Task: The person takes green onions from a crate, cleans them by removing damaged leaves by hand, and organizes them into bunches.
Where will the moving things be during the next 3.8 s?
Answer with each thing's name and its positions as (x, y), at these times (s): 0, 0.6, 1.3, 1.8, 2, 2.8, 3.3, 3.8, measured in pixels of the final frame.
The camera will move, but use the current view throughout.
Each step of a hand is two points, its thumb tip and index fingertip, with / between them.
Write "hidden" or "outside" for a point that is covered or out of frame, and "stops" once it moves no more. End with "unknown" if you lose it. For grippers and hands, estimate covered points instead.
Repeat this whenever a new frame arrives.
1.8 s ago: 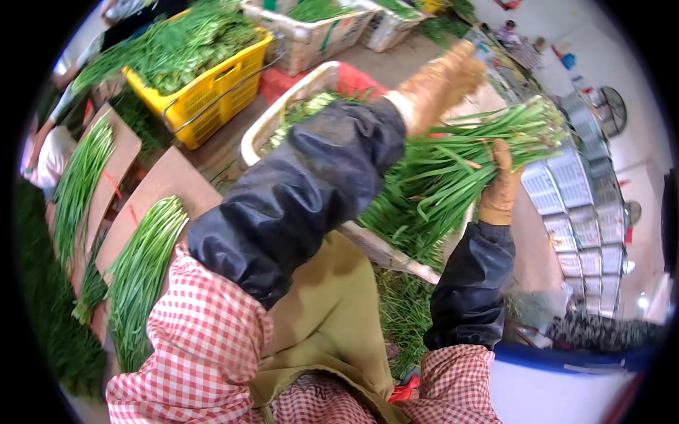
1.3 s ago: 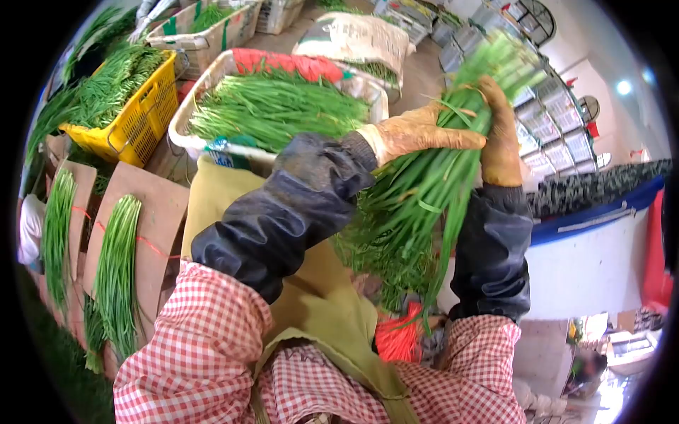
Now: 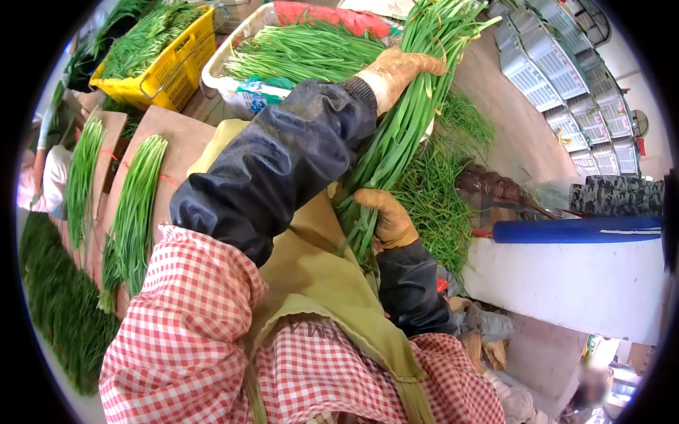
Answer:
bunch of green onions: (408, 122) (482, 186) (426, 209) (547, 86) (478, 60) (372, 135) (358, 134) (377, 134)
left hand: (444, 74)/(441, 64) (459, 199)/(462, 208) (387, 203)/(369, 197) (506, 144)/(502, 182) (483, 102)/(501, 151) (385, 170)/(390, 174) (375, 177)/(375, 182) (368, 137)/(390, 163)
right hand: (360, 194)/(345, 182) (531, 272)/(545, 236) (463, 231)/(467, 223) (599, 102)/(606, 91) (521, 109)/(525, 99) (429, 187)/(421, 181) (377, 95)/(378, 82) (370, 196)/(363, 170)

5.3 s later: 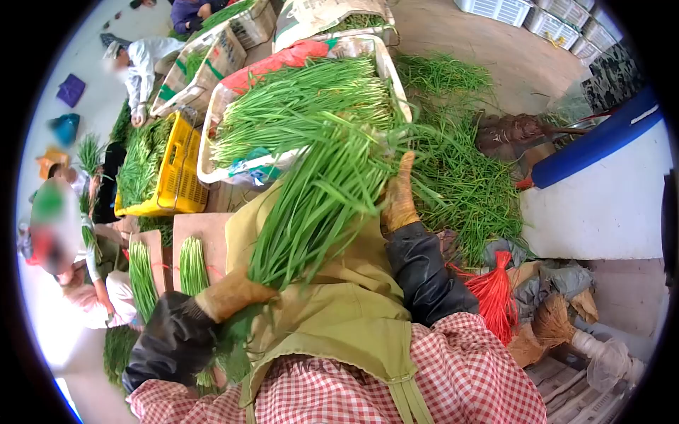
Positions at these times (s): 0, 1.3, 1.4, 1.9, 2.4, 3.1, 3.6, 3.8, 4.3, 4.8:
bunch of green onions: (313, 207) (333, 197) (328, 197) (297, 234) (288, 233) (272, 240) (292, 235) (288, 237) (290, 237) (282, 242)
left hand: (277, 302)/(285, 288) (239, 202)/(274, 158) (220, 207)/(257, 160) (216, 277)/(229, 247) (218, 280)/(233, 250) (228, 276)/(217, 245) (224, 282)/(220, 249) (218, 286)/(215, 255) stops
right hand: (413, 151)/(377, 146) (438, 210)/(400, 225) (423, 224)/(397, 236) (483, 192)/(496, 188) (389, 176)/(399, 176) (299, 207)/(309, 198) (437, 137)/(431, 128) (352, 217)/(363, 205) (391, 194)/(398, 194) (316, 208)/(344, 188)

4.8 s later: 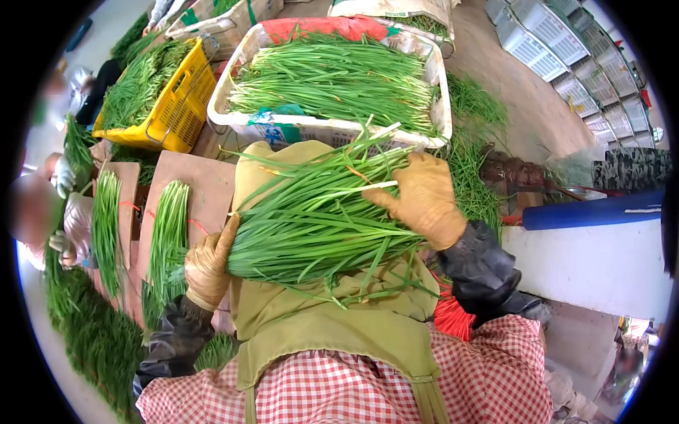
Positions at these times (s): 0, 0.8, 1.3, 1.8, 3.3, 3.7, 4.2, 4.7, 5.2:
bunch of green onions: (316, 217) (330, 224) (337, 218) (335, 221) (325, 220) (314, 225) (320, 226) (319, 225) (306, 229)
left hand: (223, 252)/(233, 215) (225, 261)/(237, 219) (244, 258)/(240, 214) (243, 251)/(248, 210) (244, 250)/(253, 217) (237, 247)/(247, 216) (240, 245)/(252, 213) (243, 247)/(253, 213) (237, 246)/(245, 214)
right hand: (376, 195)/(403, 183) (492, 208)/(495, 210) (429, 149)/(440, 151) (429, 195)/(430, 194) (459, 129)/(468, 133) (356, 185)/(355, 175) (469, 167)/(473, 168) (369, 124)/(380, 121) (357, 239)/(354, 234)

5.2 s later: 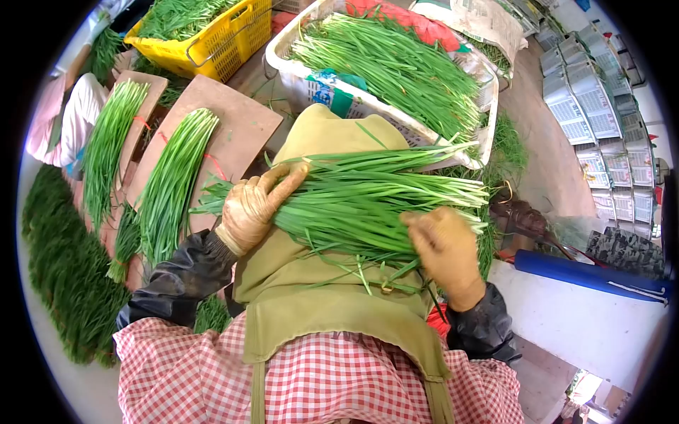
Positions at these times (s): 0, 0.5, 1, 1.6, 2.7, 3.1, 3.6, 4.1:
right hand: (415, 229)/(412, 223) (448, 211)/(456, 210) (433, 205)/(443, 187) (504, 205)/(508, 204) (452, 190)/(456, 187) (437, 217)/(440, 214) (472, 209)/(479, 209) (471, 191)/(484, 199)

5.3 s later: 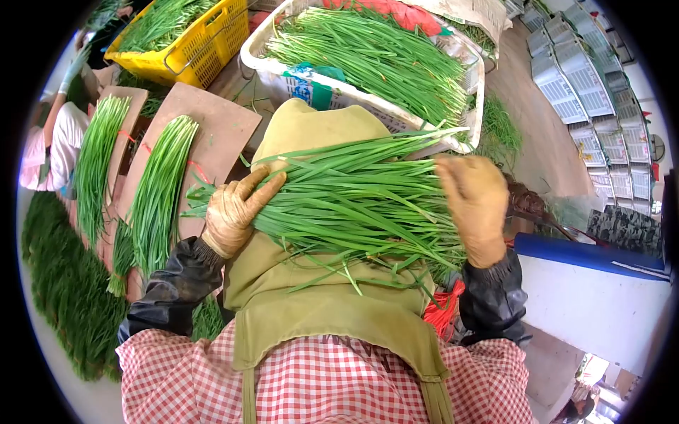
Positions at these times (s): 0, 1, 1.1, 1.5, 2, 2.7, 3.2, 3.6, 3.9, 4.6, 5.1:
bunch of green onions: (350, 199) (334, 203) (338, 198) (357, 190) (353, 192) (349, 189) (341, 191) (345, 189) (351, 192) (342, 196) (426, 189)
left hand: (254, 204)/(282, 176) (249, 204)/(277, 176) (252, 203)/(274, 171) (250, 201)/(269, 166) (247, 212)/(260, 173) (244, 216)/(261, 176) (241, 216)/(250, 176) (238, 238)/(261, 191) (248, 241)/(272, 194) (239, 233)/(267, 182) (399, 135)/(436, 114)
right hand: (439, 168)/(444, 163) (335, 172)/(342, 170) (375, 142)/(373, 144) (550, 188)/(549, 183) (428, 226)/(433, 235) (524, 220)/(522, 217) (444, 191)/(446, 180) (469, 194)/(477, 189) (477, 204)/(471, 197) (423, 213)/(416, 212) (433, 240)/(425, 250)

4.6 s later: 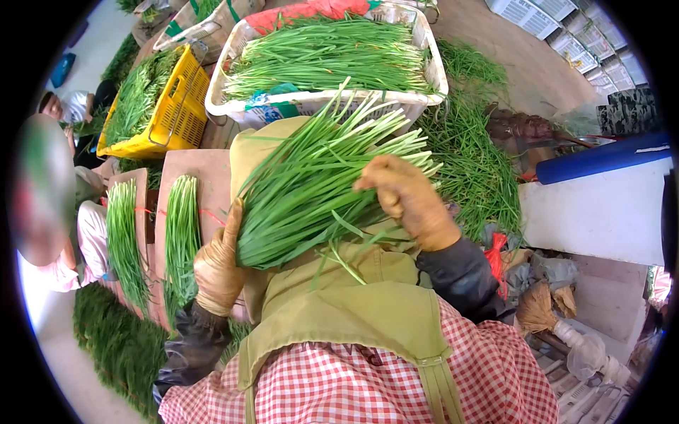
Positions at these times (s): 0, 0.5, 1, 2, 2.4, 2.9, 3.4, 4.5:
bunch of green onions: (313, 189) (362, 147) (514, 102) (331, 194) (329, 207) (318, 218) (332, 200) (332, 199)
left hand: (239, 251)/(238, 200) (292, 114)/(326, 79) (447, 31)/(439, 27) (276, 285)/(277, 287) (240, 280)/(246, 290) (234, 283)/(235, 293) (236, 278)/(237, 283) (253, 285)/(259, 280)
right hand: (381, 172)/(377, 175) (426, 198)/(420, 211) (520, 220)/(520, 218) (394, 163)/(388, 180) (515, 132)/(507, 129) (384, 162)/(386, 153) (457, 178)/(452, 174) (423, 89)/(422, 91)

